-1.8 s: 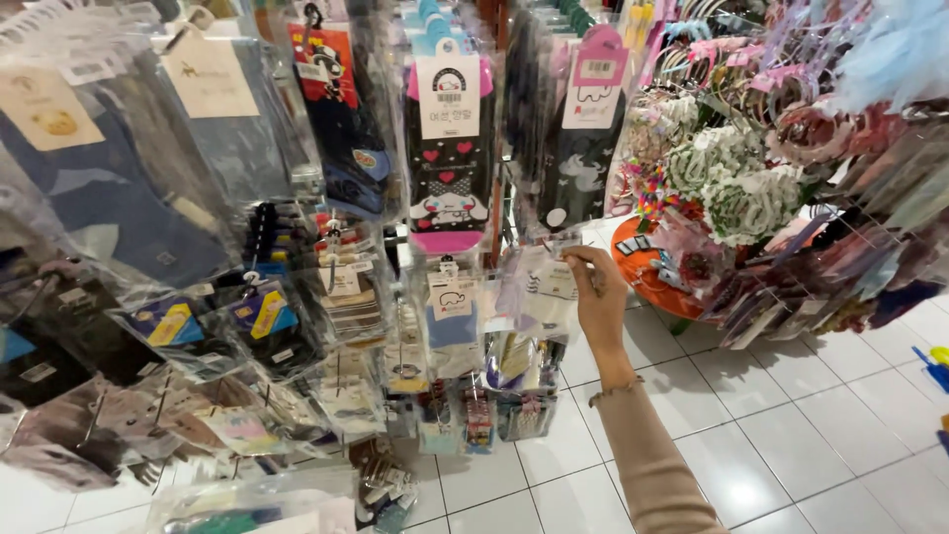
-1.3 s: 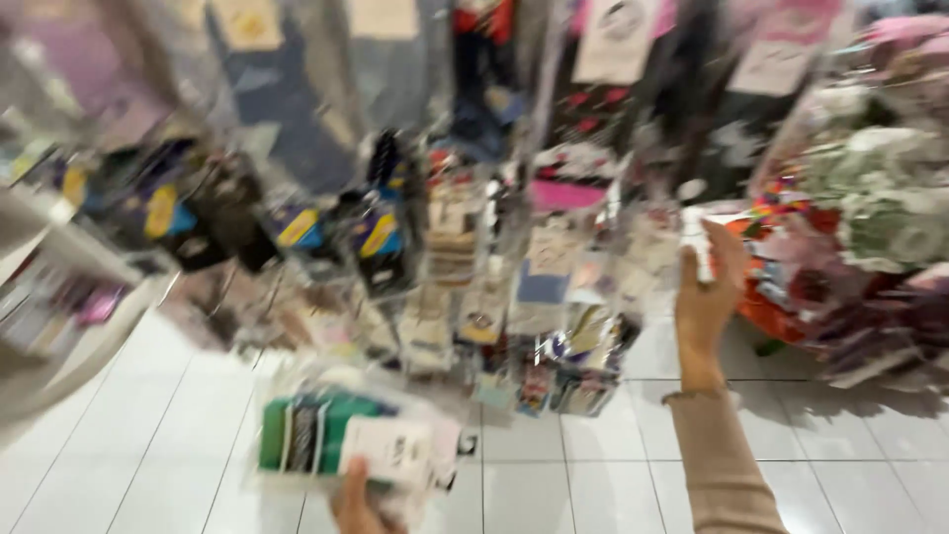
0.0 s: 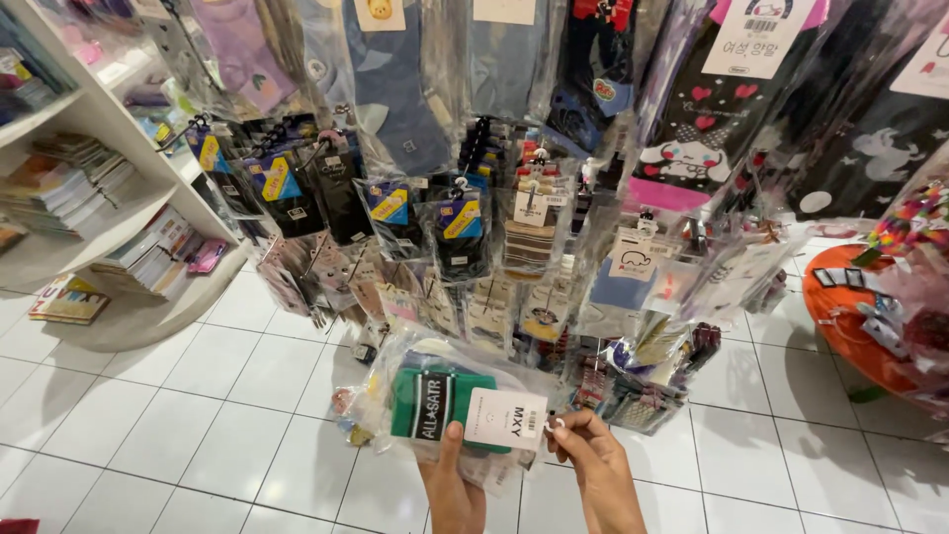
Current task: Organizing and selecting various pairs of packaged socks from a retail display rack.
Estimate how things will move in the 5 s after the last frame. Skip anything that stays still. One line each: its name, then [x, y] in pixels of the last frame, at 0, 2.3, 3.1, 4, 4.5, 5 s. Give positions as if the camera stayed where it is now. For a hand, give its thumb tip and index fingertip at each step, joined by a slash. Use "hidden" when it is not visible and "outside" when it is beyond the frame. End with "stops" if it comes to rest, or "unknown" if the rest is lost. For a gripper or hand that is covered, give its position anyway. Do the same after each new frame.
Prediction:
green All Star sock pack: [460, 411] [726, 278] [726, 278] hidden hidden hidden
blue sock pack with green band: hidden [439, 418] [492, 401] [735, 273] [744, 274] [744, 274]
grey and cream sock pack with pink label: hidden hidden [410, 378] [440, 393] [458, 402] [464, 409]
left hand: [459, 428]/[425, 404] [433, 462]/[406, 433] [441, 419]/[407, 396] unknown
right hand: [559, 430]/[557, 430] [752, 282]/[777, 266] [582, 412]/[577, 415] [774, 241]/[771, 230] [770, 254]/[794, 234] [616, 365]/[607, 356]

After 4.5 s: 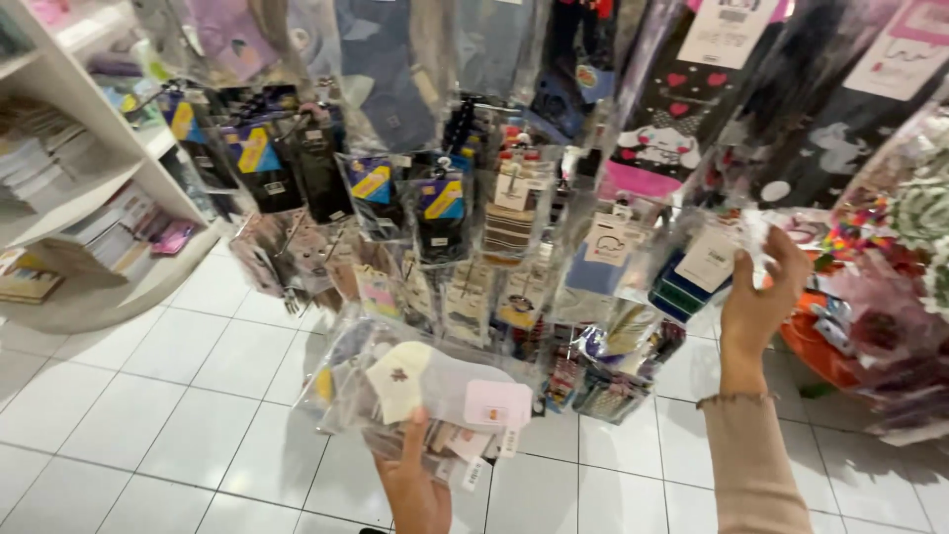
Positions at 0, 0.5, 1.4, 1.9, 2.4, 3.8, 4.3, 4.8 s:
grey and cream sock pack with pink label: [437, 389] [443, 396] [648, 337] [611, 293] [612, 266] stops
brown striped sock pack: hidden hidden hidden hidden hidden [627, 322] [522, 243] [510, 230]
right hand: [741, 252]/[764, 233] [593, 355]/[584, 348] [729, 326]/[728, 315] [651, 252]/[643, 240] [641, 238]/[654, 218] [650, 296]/[650, 287] [539, 209]/[535, 200] [528, 205]/[531, 180]

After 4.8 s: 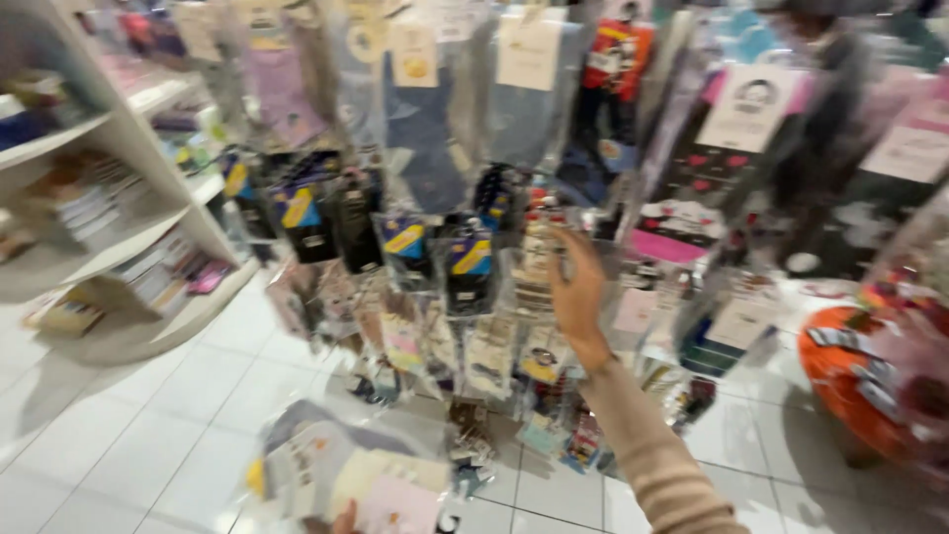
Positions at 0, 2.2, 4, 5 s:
grey sock pack with yellow toe: hidden hidden [622, 343] [609, 304]
right hand: [551, 256]/[555, 233] [670, 288]/[666, 273] [657, 305]/[660, 297] [614, 303]/[623, 281]

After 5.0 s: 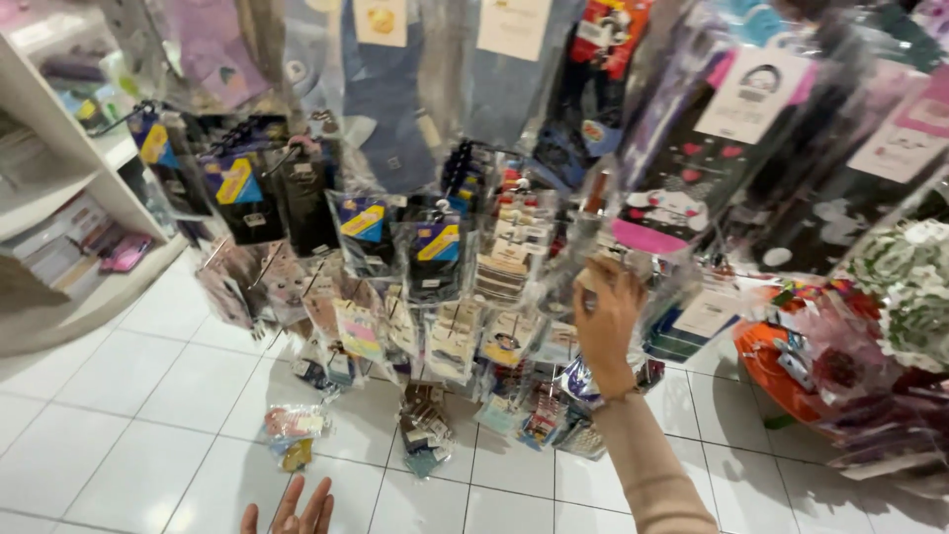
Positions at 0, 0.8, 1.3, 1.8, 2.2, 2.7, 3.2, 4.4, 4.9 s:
bundle of brown sock packs: [426, 427] [426, 427] [426, 427] [426, 427] [426, 427] [426, 427] [426, 427] [419, 506] [412, 529]
right hand: [575, 283]/[585, 262] [584, 250]/[606, 220] [585, 252]/[603, 208] [569, 372]/[602, 355] outside outside [492, 447]/[495, 431] [436, 498]/[430, 495] [426, 518]/[424, 507]

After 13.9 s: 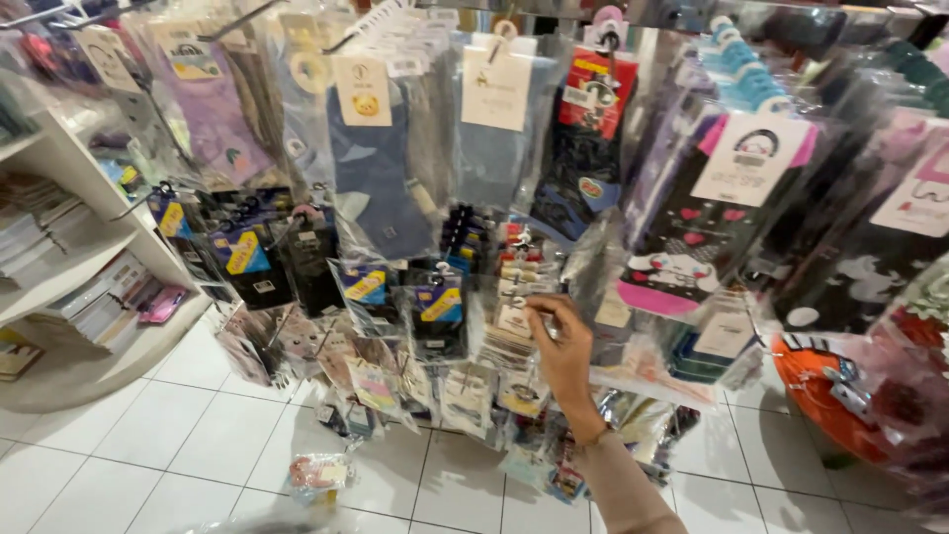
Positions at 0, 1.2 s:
brown and cream striped sock pack: [512, 334] [515, 306]
right hand: [528, 310]/[527, 302] [509, 314]/[505, 279]

